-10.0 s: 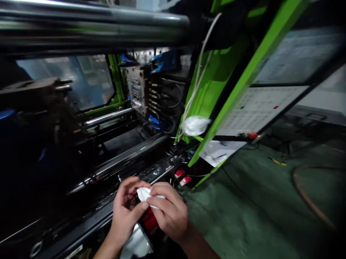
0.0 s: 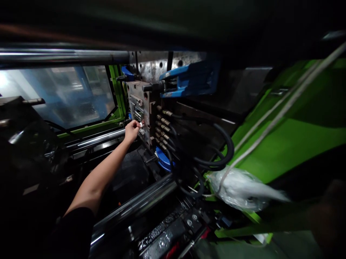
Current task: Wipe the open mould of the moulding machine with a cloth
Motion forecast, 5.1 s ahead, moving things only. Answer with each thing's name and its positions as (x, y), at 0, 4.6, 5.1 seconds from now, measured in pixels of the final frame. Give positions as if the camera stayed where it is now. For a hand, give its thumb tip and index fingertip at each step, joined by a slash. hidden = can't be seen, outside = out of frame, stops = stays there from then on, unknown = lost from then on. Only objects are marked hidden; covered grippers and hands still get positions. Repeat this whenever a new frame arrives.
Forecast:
crumpled white wiping cloth: (141, 125) outside outside
left hand: (142, 124)/(139, 127) outside outside

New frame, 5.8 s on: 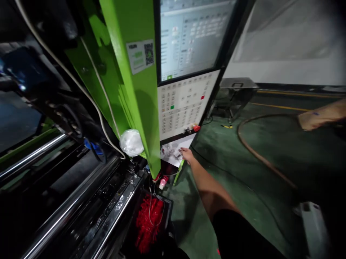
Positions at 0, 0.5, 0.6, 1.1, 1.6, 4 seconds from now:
white cotton wad: hidden hidden hidden hidden (120, 172) (88, 239)
right hand: (182, 145)/(182, 146) (181, 177)/(181, 181) (176, 174)/(177, 175) (146, 167)/(144, 165) (127, 160)/(122, 163) (136, 158)/(132, 158)

